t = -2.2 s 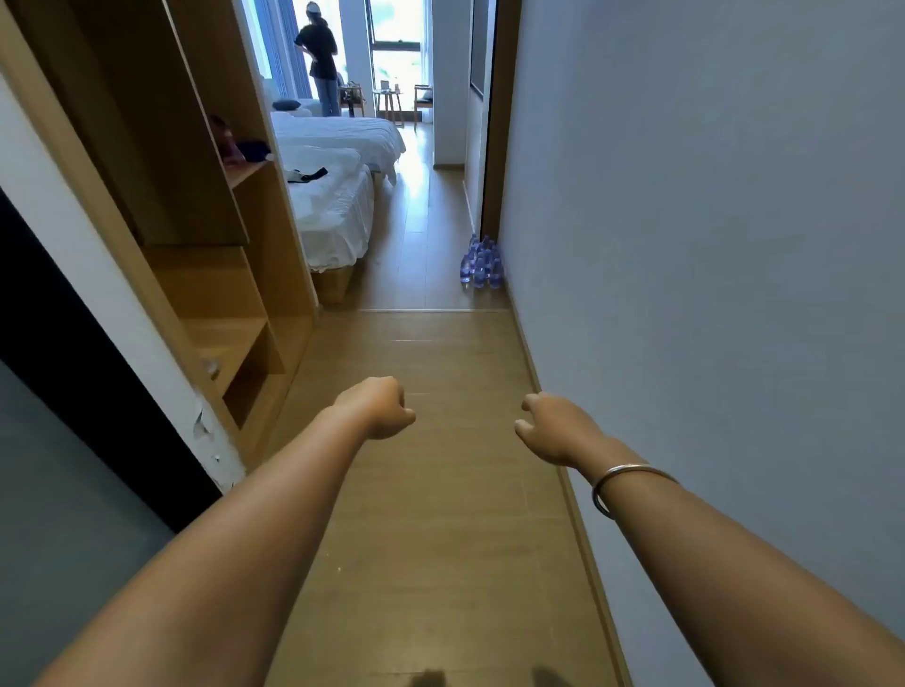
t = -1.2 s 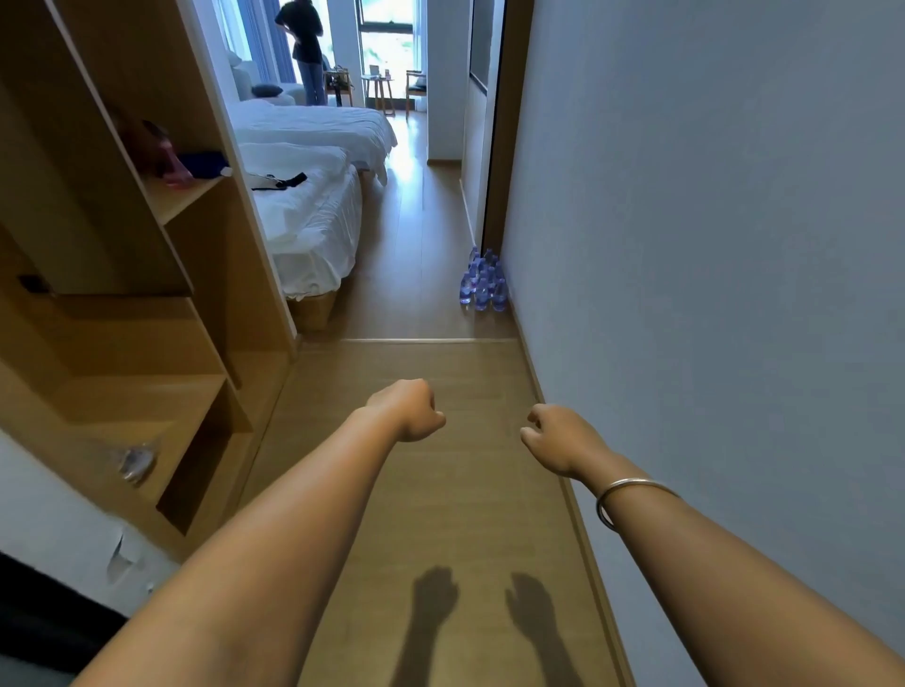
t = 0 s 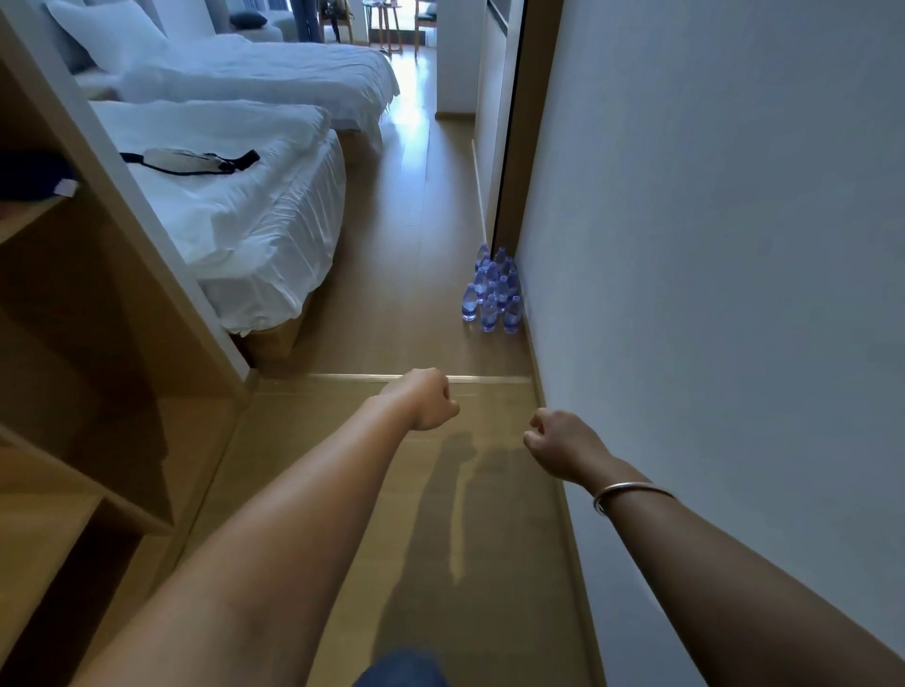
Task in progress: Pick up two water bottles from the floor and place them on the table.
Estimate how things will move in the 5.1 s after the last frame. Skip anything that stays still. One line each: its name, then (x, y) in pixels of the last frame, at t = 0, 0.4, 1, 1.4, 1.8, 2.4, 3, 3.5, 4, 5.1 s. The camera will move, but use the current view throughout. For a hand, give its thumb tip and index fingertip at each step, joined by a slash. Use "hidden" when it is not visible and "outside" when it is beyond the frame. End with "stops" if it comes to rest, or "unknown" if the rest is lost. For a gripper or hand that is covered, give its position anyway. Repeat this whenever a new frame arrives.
clear water bottle with blue cap: (489, 316) (489, 316) (489, 316) (489, 316) (489, 316) (489, 316) (489, 316) (493, 316) (494, 315) (459, 206)
clear water bottle with blue cap: (511, 317) (511, 317) (511, 317) (511, 317) (511, 317) (511, 317) (511, 317) (511, 318) (507, 322) (488, 204)
left hand: (452, 401)/(441, 409) (460, 319)/(452, 325) (465, 221)/(461, 229) (482, 211)/(480, 216) (498, 214)/(494, 220) (488, 257)/(486, 262) (491, 294)/(486, 292) (494, 304)/(490, 299) (495, 300)/(490, 297) (467, 177)/(456, 172)
right hand: (528, 428)/(531, 430) (520, 338)/(524, 344) (515, 241)/(519, 248) (525, 222)/(528, 230) (532, 222)/(534, 229) (519, 262)/(520, 267) (515, 296)/(518, 296) (512, 306)/(515, 301) (508, 308)/(512, 306) (488, 176)/(492, 176)

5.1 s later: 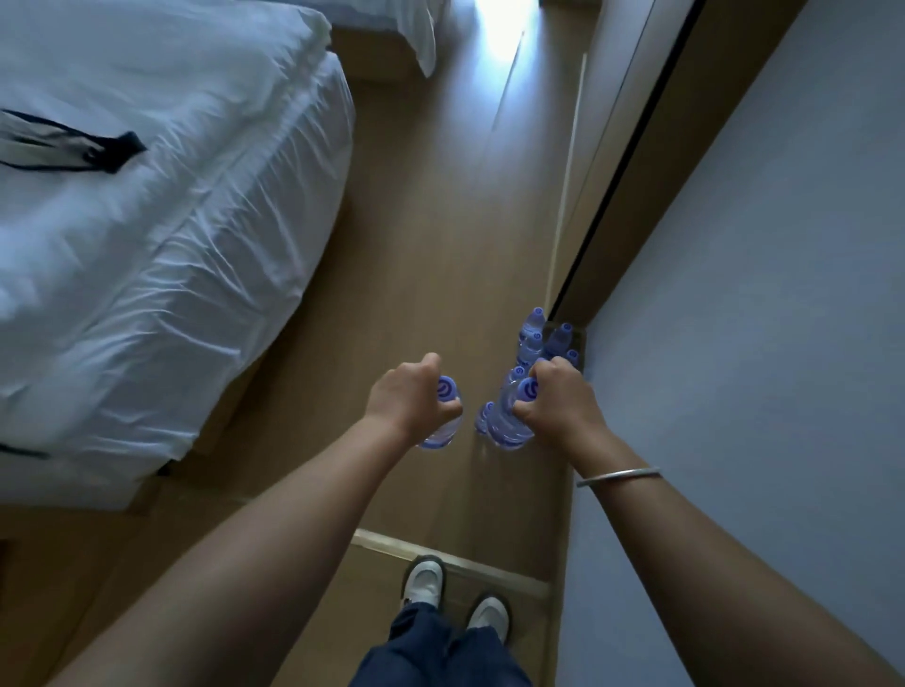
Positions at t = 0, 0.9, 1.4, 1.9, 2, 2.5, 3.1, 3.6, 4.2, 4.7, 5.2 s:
clear water bottle with blue cap: (441, 416) (415, 331) (375, 192) (379, 116) (386, 98) (425, 5) outside outside outside outside outside
clear water bottle with blue cap: (513, 418) (493, 334) (441, 189) (424, 113) (428, 94) outside outside outside outside outside outside
left hand: (458, 395)/(429, 383) (436, 283)/(401, 274) (385, 152)/(361, 142) (392, 69)/(367, 60) (402, 56)/(376, 44) outside outside outside outside outside outside
right hand: (517, 395)/(531, 386) (494, 292)/(509, 284) (440, 147)/(458, 145) (424, 68)/(441, 70) (429, 49)/(443, 51) outside outside outside outside outside outside

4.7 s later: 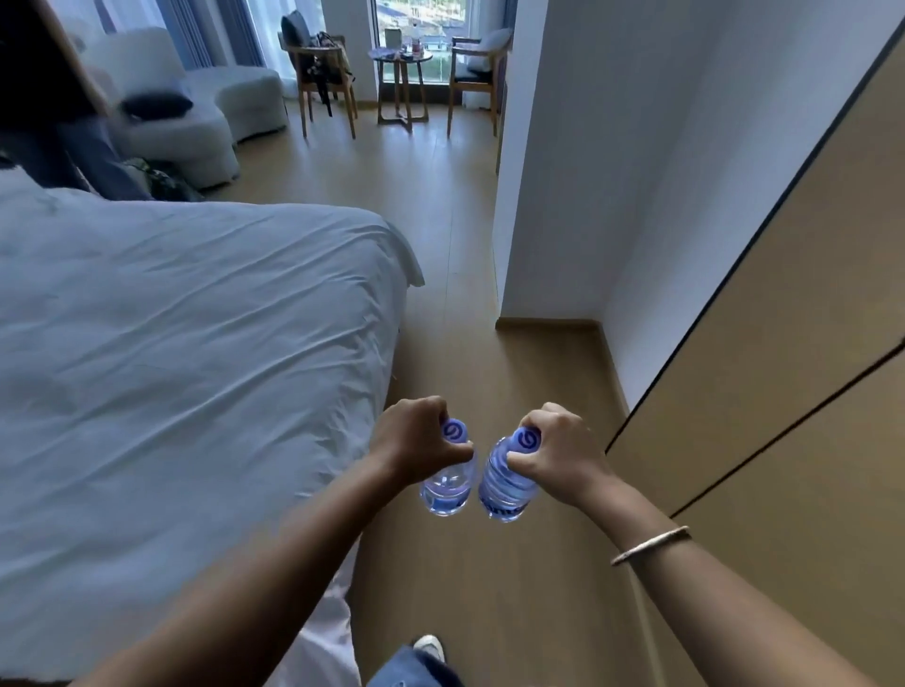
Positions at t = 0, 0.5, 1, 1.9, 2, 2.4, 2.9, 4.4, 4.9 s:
clear water bottle with blue cap: (448, 473) (441, 319) (470, 204) (430, 121) (428, 117) (429, 106) (431, 88) (491, 30) (522, 28)
clear water bottle with blue cap: (511, 476) (487, 323) (501, 212) (452, 127) (449, 123) (446, 115) (448, 97) (502, 45) (534, 40)
left hand: (469, 443)/(437, 432) (454, 289)/(430, 281) (475, 182)/(460, 176) (436, 107)/(423, 100) (434, 102)/(422, 96) (433, 94)/(423, 88) (434, 77)/(426, 71) (497, 26)/(491, 22) (531, 24)/(528, 20)
right hand: (511, 446)/(520, 434) (484, 289)/(492, 285) (497, 183)/(502, 181) (448, 103)/(454, 102) (446, 98)/(452, 97) (445, 95)/(448, 95) (445, 77)/(450, 78) (503, 31)/(507, 31) (536, 25)/(540, 27)

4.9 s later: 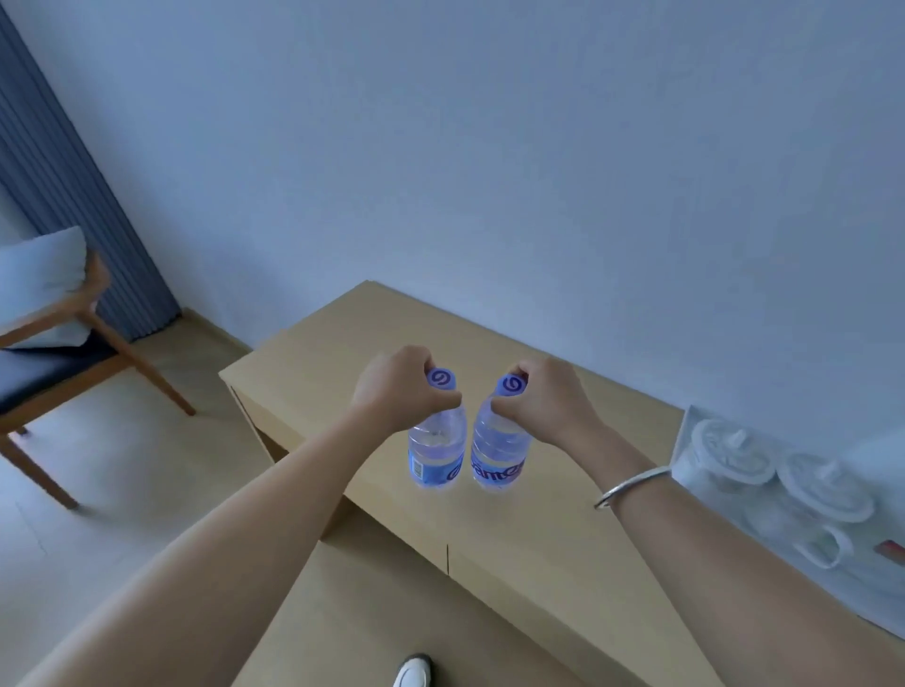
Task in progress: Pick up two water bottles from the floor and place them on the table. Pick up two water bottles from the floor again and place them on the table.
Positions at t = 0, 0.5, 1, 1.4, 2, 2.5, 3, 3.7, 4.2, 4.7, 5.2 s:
clear water bottle with blue cap: (437, 435) (441, 347) (444, 343) (449, 354) (449, 354) hidden hidden hidden hidden hidden hidden
clear water bottle with blue cap: (501, 436) (499, 368) (502, 365) (506, 366) (506, 366) hidden hidden hidden hidden hidden hidden
left hand: (451, 393)/(422, 385) (457, 325)/(440, 318) (463, 321)/(445, 312) (504, 296)/(480, 291) (730, 534)/(710, 518) outside unknown
right hand: (497, 399)/(511, 394) (498, 334)/(509, 332) (501, 331)/(515, 326) (532, 343)/(549, 341) (743, 562)/(757, 574) unknown

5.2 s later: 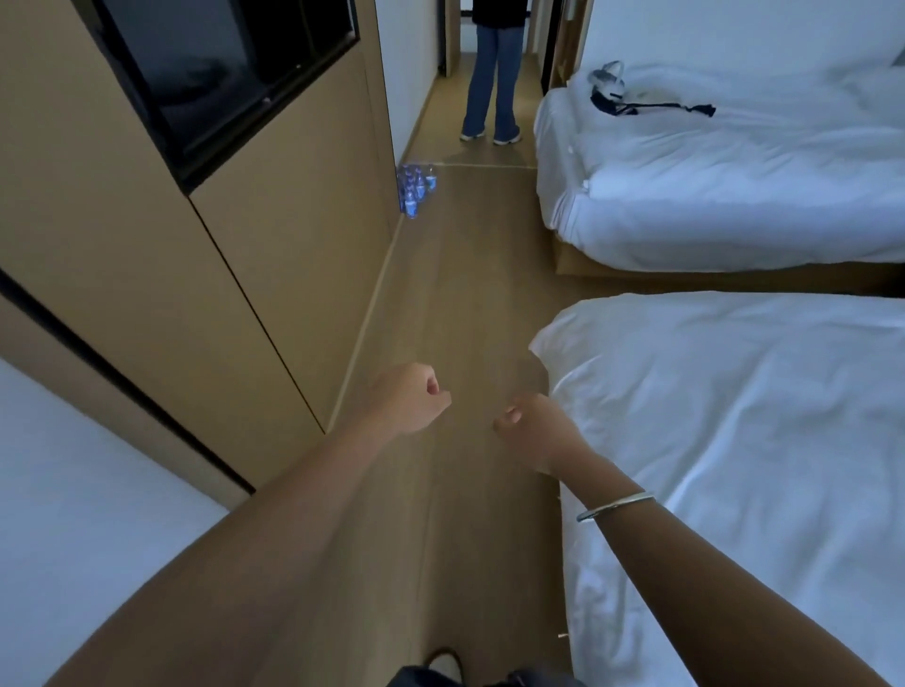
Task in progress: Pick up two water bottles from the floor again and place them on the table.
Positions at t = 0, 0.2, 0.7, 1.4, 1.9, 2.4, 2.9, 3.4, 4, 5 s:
left hand: (446, 391)/(432, 398) (454, 340)/(444, 346) (500, 235)/(493, 237) (500, 162)/(495, 165) (473, 116)/(469, 120) (467, 90)/(465, 89) (452, 80)/(451, 78) (427, 79)/(425, 77) (414, 103)/(412, 107) (416, 187)/(403, 192)
right hand: (501, 421)/(504, 433) (499, 359)/(500, 361) (541, 243)/(539, 248) (524, 172)/(523, 178) (492, 119)/(492, 125) (484, 88)/(483, 94) (469, 77)/(469, 82) (441, 73)/(442, 78) (428, 91)/(428, 95) (417, 175)/(414, 176)

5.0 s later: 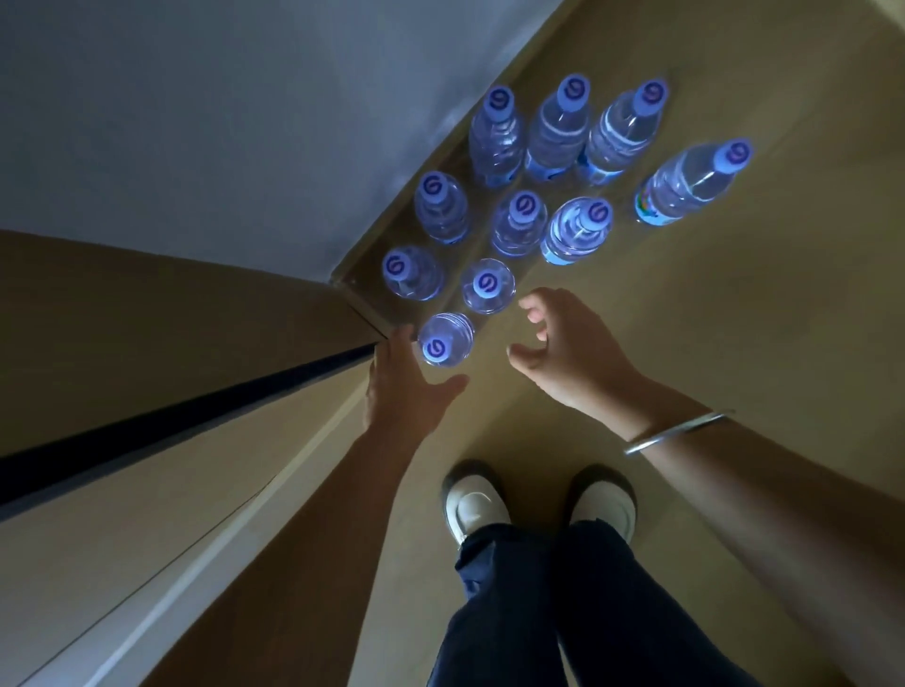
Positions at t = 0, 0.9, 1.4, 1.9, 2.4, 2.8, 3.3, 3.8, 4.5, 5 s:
clear water bottle with blue cap: (445, 340) (446, 337) (448, 413) outside hidden hidden hidden hidden hidden hidden
clear water bottle with blue cap: (488, 286) (482, 287) (530, 403) outside hidden hidden hidden hidden hidden hidden
left hand: (469, 378)/(413, 329) (471, 338)/(441, 317) (473, 413)/(443, 385) outside unknown
right hand: (507, 344)/(515, 295) (466, 313)/(470, 270) (506, 421)/(513, 384) outside unknown

